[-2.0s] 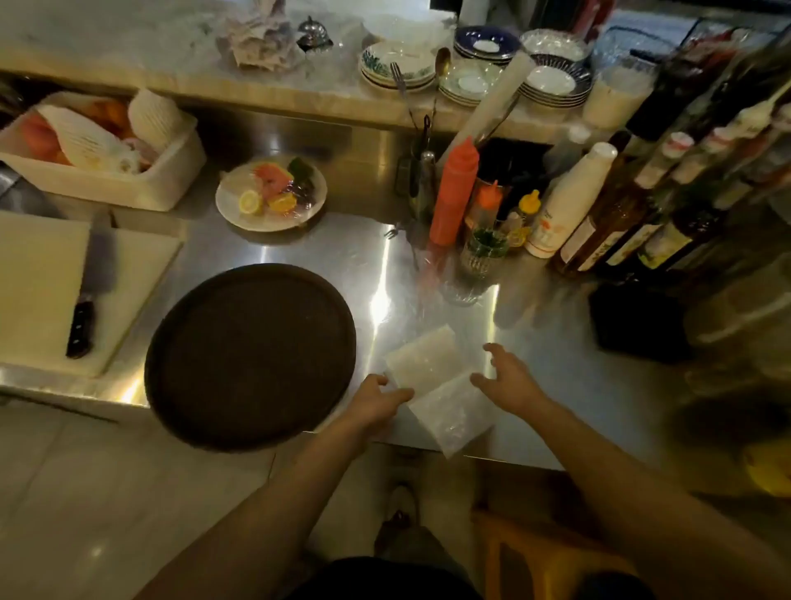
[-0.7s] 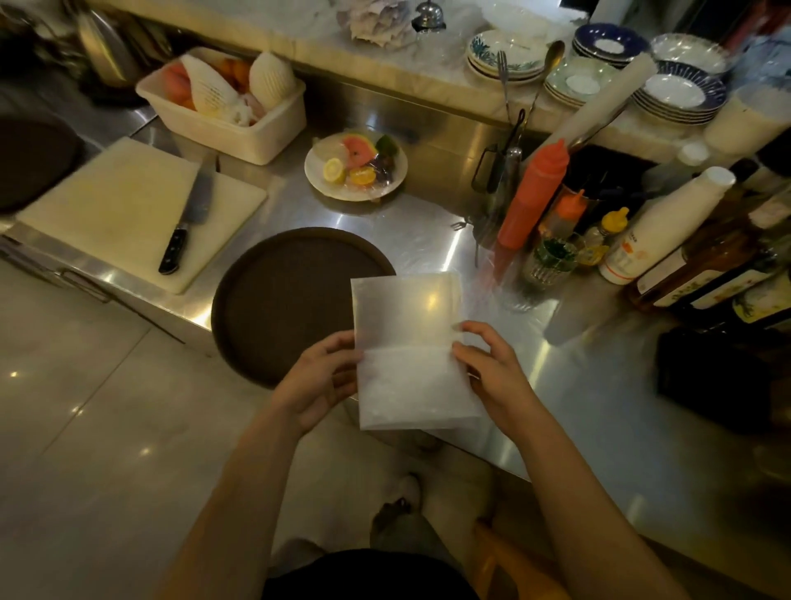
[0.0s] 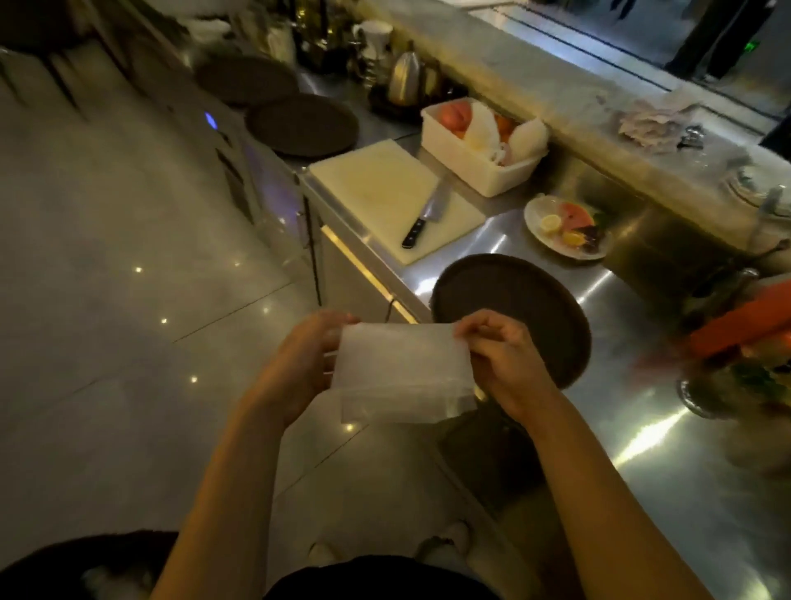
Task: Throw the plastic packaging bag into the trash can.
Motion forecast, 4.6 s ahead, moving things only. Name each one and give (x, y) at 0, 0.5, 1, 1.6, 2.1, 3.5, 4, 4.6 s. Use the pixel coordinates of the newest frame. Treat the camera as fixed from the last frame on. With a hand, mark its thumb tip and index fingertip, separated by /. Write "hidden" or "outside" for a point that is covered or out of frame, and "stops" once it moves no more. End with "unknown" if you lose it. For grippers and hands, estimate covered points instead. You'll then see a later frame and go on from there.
translucent plastic packaging bag: (403, 370) (122, 439) outside outside outside outside outside hidden
left hand: (351, 320)/(364, 327) (107, 441)/(84, 422) outside outside outside outside outside outside
right hand: (461, 338)/(454, 335) (169, 367)/(158, 354) outside outside outside outside outside outside/(3, 522)

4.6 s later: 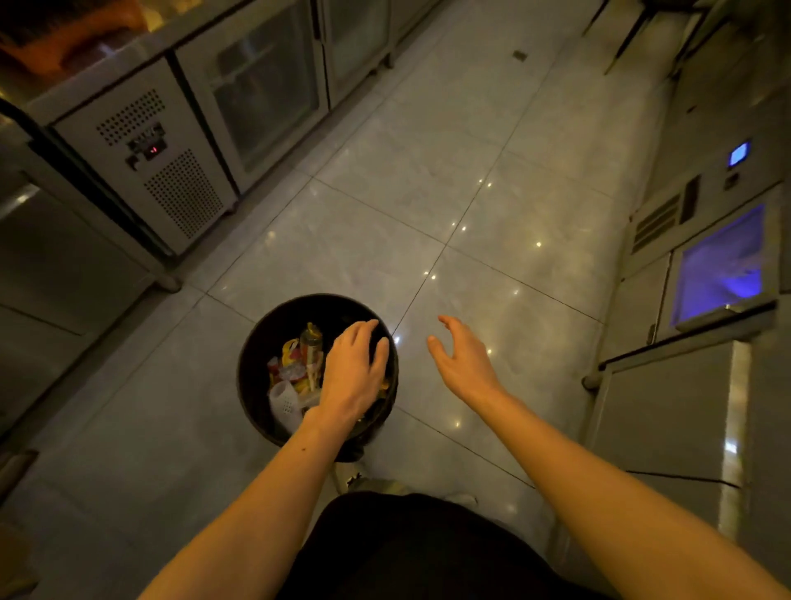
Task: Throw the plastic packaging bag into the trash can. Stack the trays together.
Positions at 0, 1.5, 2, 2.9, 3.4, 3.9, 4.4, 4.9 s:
round dark brown serving tray: hidden outside outside outside outside outside outside (749, 300)
left hand: (384, 339)/(373, 322) outside outside outside outside outside outside (720, 201)/(711, 198)
right hand: (431, 336)/(441, 315) outside outside outside outside outside outside outside

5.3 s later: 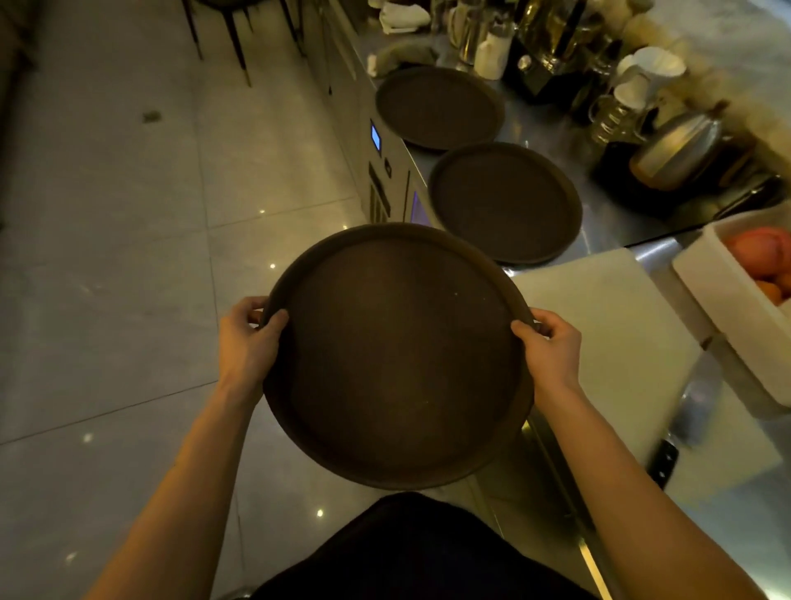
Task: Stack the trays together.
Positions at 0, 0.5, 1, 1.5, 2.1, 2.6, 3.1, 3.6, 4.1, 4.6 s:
round dark brown serving tray: (398, 355) (410, 266) (422, 222) (410, 186) (438, 184) (485, 193) (497, 205) (495, 204) (496, 198) (504, 200)
left hand: (283, 303)/(278, 294) (320, 212)/(311, 201) (352, 160)/(351, 153) (355, 121)/(366, 112) (385, 125)/(400, 116) (431, 140)/(441, 136) (447, 150)/(454, 147) (451, 146)/(456, 144) (470, 164)/(481, 133) (464, 188)/(479, 160)
right hand: (512, 317)/(514, 306) (517, 242)/(520, 236) (521, 218)/(526, 213) (498, 208)/(507, 205) (520, 205)/(528, 204) (564, 213)/(568, 212) (569, 231)/(574, 233) (561, 238)/(570, 240) (527, 217)/(567, 215) (518, 208)/(555, 216)

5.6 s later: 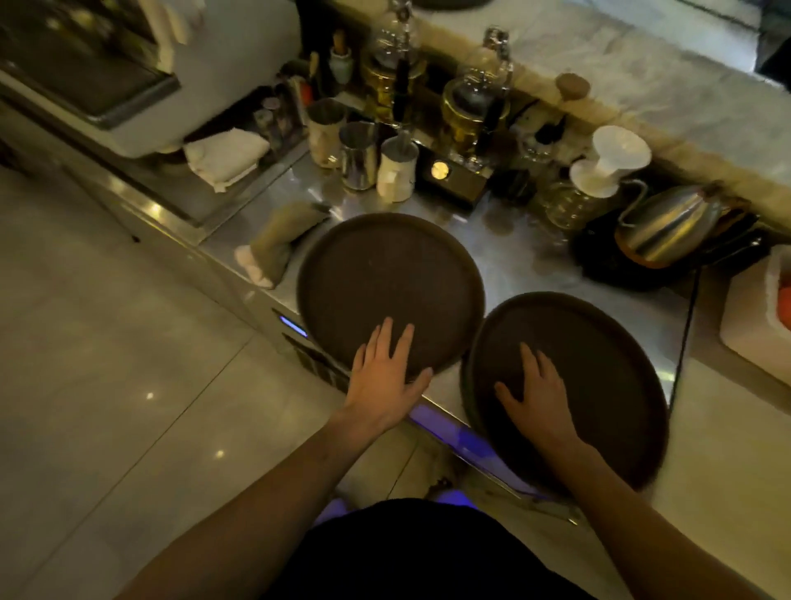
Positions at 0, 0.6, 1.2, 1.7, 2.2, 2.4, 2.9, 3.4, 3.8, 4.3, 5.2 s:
round dark brown serving tray: (391, 294) (391, 294) (391, 294) (388, 297) (386, 287) (378, 277) (362, 266) (392, 319) (482, 365) (573, 408) (531, 404)
left hand: (424, 364)/(403, 319) (308, 337)/(284, 302) (326, 314)/(301, 286) (335, 321)/(311, 298) (323, 311)/(307, 283) (309, 305)/(292, 278) (280, 290)/(263, 255) (299, 336)/(292, 292) (393, 361)/(389, 313) (526, 388)/(523, 346) (497, 375)/(490, 338)
right hand: (495, 380)/(523, 340) (383, 321)/(405, 269) (424, 277)/(440, 237) (434, 268)/(445, 247) (444, 250)/(451, 232) (442, 237)/(444, 221) (442, 233)/(448, 210) (498, 320)/(523, 291) (596, 390)/(619, 366) (699, 445)/(712, 424) (640, 443)/(654, 423)

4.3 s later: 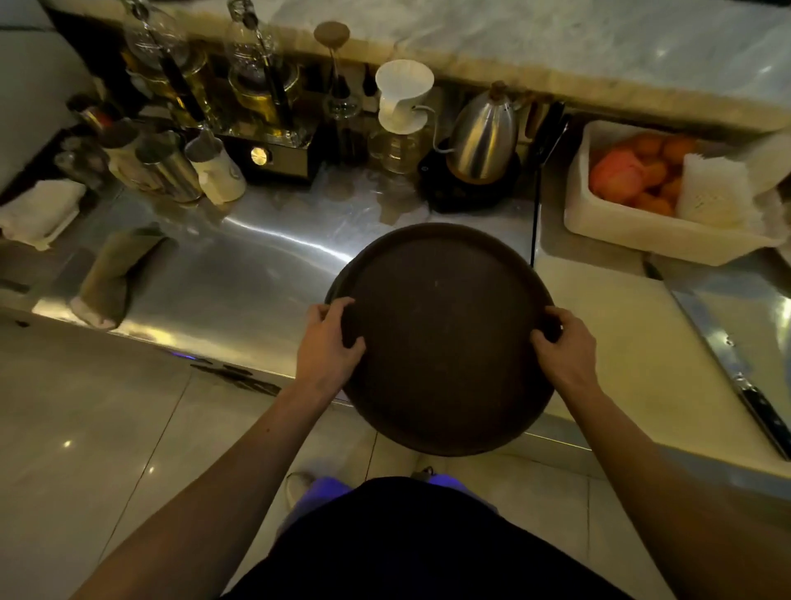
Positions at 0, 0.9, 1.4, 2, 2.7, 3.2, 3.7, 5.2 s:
round dark brown serving tray: (442, 338) (422, 348) (420, 345) (420, 345) (420, 345) (422, 341) (423, 342) (415, 266)
left hand: (364, 335)/(351, 298) (356, 333)/(344, 300) (385, 339)/(381, 299) (385, 324)/(386, 290) (383, 325)/(382, 292) (354, 312)/(326, 286) (336, 302)/(327, 313) (250, 240)/(271, 205)
right hand: (535, 332)/(547, 309) (500, 349)/(513, 326) (461, 359)/(479, 321) (473, 334)/(483, 304) (475, 332)/(485, 309) (502, 329)/(523, 319) (506, 328)/(517, 336) (577, 304)/(571, 281)

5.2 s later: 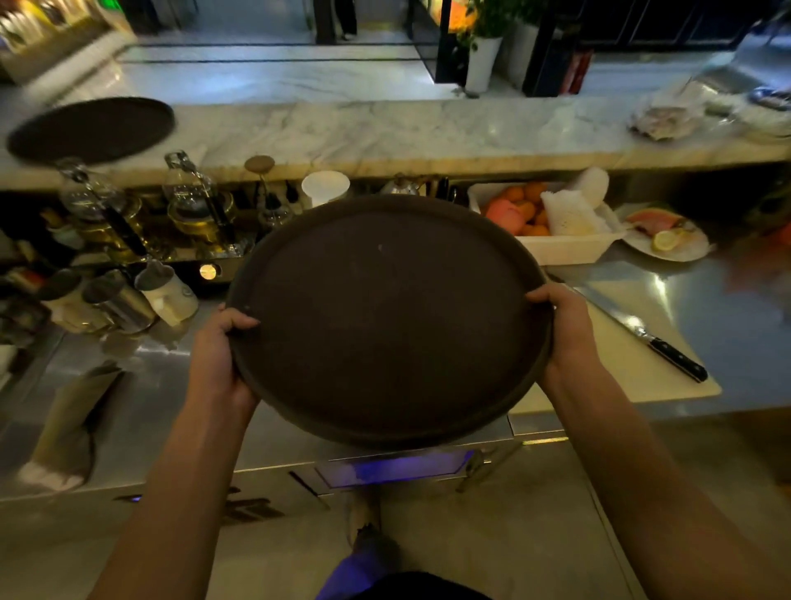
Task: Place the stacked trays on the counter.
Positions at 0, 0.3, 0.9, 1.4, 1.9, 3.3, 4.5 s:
round dark brown serving tray: hidden hidden outside outside outside (45, 97) hidden
round dark brown serving tray: hidden hidden outside outside outside (47, 104) hidden
round dark brown serving tray: (389, 315) (388, 310) (12, 320) outside outside (47, 45) (117, 138)
left hand: (258, 325)/(262, 296) (212, 325)/(234, 279) outside unknown
right hand: (522, 299)/(511, 287) (554, 290)/(537, 269) (158, 328)/(158, 252) outside (15, 117)/(20, 89) (115, 9)/(136, 10) (168, 108)/(176, 114)

